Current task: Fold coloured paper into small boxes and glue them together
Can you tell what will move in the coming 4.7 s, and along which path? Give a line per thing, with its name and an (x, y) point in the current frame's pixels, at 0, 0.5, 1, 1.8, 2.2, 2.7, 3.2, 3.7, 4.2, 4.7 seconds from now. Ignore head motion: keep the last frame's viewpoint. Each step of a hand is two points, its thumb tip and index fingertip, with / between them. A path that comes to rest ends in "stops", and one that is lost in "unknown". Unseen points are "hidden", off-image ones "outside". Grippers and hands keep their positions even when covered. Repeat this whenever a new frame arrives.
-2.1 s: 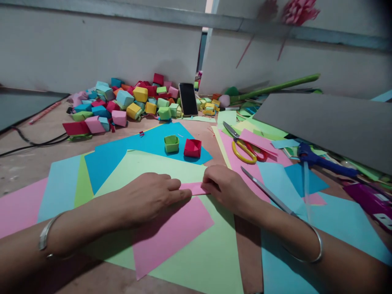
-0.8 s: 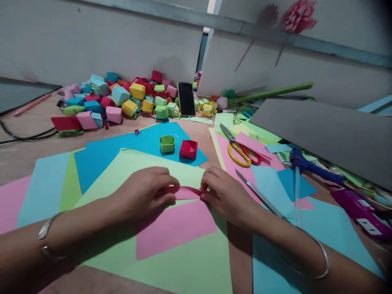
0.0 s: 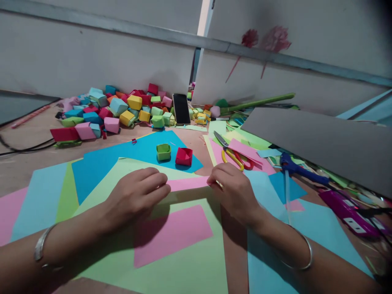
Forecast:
pink paper strip: (186, 185) (184, 181) (181, 190) (183, 192) (186, 191) (179, 193) (184, 191) (184, 186) (178, 188) (174, 196)
left hand: (162, 191)/(167, 194) (166, 179)/(164, 181) (163, 186)/(161, 189) (159, 199)/(163, 200) (173, 203)/(183, 198) (140, 213)/(144, 224) (174, 194)/(173, 193) (169, 190)/(171, 189) (168, 188)/(170, 190) (178, 195)/(170, 206)
right hand: (215, 178)/(211, 187) (207, 180)/(208, 185) (204, 189)/(203, 189) (198, 201)/(200, 210) (204, 202)/(205, 211) unknown

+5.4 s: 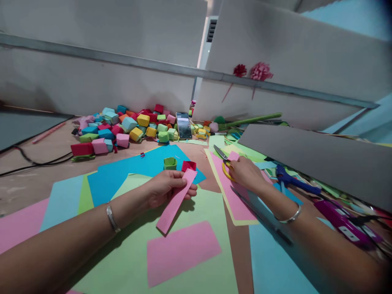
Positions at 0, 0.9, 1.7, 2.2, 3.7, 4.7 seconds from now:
pink paper strip: (176, 201) (176, 202) (177, 205) (176, 206) (173, 211) (182, 198)
scissors with yellow and red handles: (227, 163) (248, 193) (234, 209) (234, 208) (245, 174) (245, 174)
left hand: (188, 181)/(191, 180) (188, 181)/(192, 178) (196, 184)/(198, 181) (195, 185)/(196, 183) (201, 197)/(195, 193) (185, 207)/(189, 199)
right hand: (231, 169)/(233, 171) (240, 196)/(231, 173) (226, 213)/(216, 191) (228, 212)/(217, 194) (203, 190)/(194, 181) (199, 193)/(193, 186)

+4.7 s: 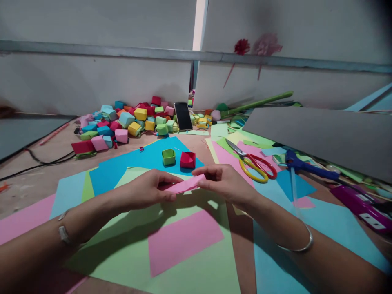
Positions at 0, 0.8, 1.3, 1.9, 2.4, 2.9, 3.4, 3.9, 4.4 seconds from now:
pink paper strip: (179, 189) (175, 197) (179, 204) (178, 204) (180, 207) stops
left hand: (181, 197)/(187, 189) (183, 191)/(175, 199) (166, 196)/(167, 201) (163, 201)/(164, 208) (166, 203)/(162, 212) (170, 203)/(168, 212) (175, 205)/(169, 214) stops
right hand: (196, 182)/(191, 176) (193, 197)/(188, 184) (198, 196)/(198, 200) (193, 192)/(192, 201) (193, 194)/(193, 203) (192, 196)/(199, 208) (198, 207)/(196, 215) (193, 208)/(186, 201) (196, 205)/(193, 205)

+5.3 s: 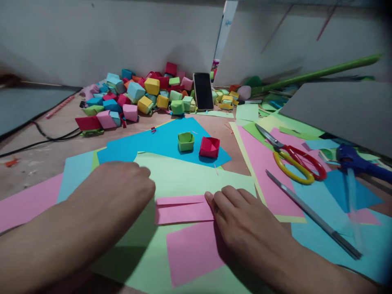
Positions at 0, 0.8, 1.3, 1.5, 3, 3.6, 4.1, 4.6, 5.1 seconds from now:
pink paper strip: (189, 209) (197, 210) (201, 208) (202, 207) (221, 178) (200, 180) (201, 188) (203, 187) (205, 188)
right hand: (216, 212)/(213, 211) (216, 199)/(216, 208) (222, 193)/(219, 199) (221, 193)/(212, 194) (236, 171)/(238, 179) (224, 185)/(221, 192) (222, 188)/(223, 198) (218, 187)/(227, 194) (222, 184)/(226, 191)

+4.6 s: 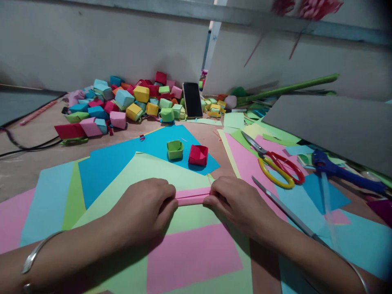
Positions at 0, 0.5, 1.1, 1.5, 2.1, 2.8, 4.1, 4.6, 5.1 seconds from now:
pink paper strip: (192, 197) (193, 197) (194, 196) (193, 196) (193, 197) (184, 199) (187, 197) (187, 196) (194, 197)
left hand: (176, 200)/(167, 212) (176, 199)/(168, 212) (178, 197)/(170, 203) (189, 203)/(189, 209) (183, 206)/(184, 211) (149, 219)/(154, 230) (169, 201)/(166, 210) (171, 193)/(178, 195) (177, 198)/(183, 200)
right hand: (206, 196)/(215, 202) (211, 193)/(215, 200) (211, 194)/(221, 195) (210, 196)/(210, 205) (232, 214)/(222, 215) (213, 213)/(212, 219) (213, 190)/(207, 199) (201, 198)/(202, 200) (216, 197)/(206, 203)

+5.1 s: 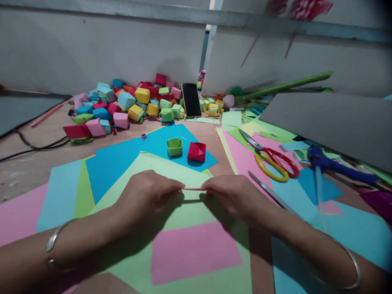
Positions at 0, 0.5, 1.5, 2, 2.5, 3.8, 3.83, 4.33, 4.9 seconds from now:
pink paper strip: (193, 189) (192, 183) (184, 202) (181, 208) (179, 215) (192, 182) (192, 182) (194, 183) (194, 172)
left hand: (177, 190)/(183, 192) (182, 186)/(183, 184) (187, 195)/(196, 199) (185, 206)/(191, 213) (172, 201)/(193, 193) (180, 181)/(181, 178) (180, 181)/(181, 179) (181, 188)/(174, 184) (191, 192)/(188, 183)
right hand: (213, 189)/(204, 195) (216, 179)/(205, 180) (208, 204)/(207, 209) (203, 198)/(200, 201) (193, 221)/(189, 230) (211, 183)/(208, 188) (211, 183)/(208, 189) (216, 181)/(212, 189) (211, 182)/(210, 189)

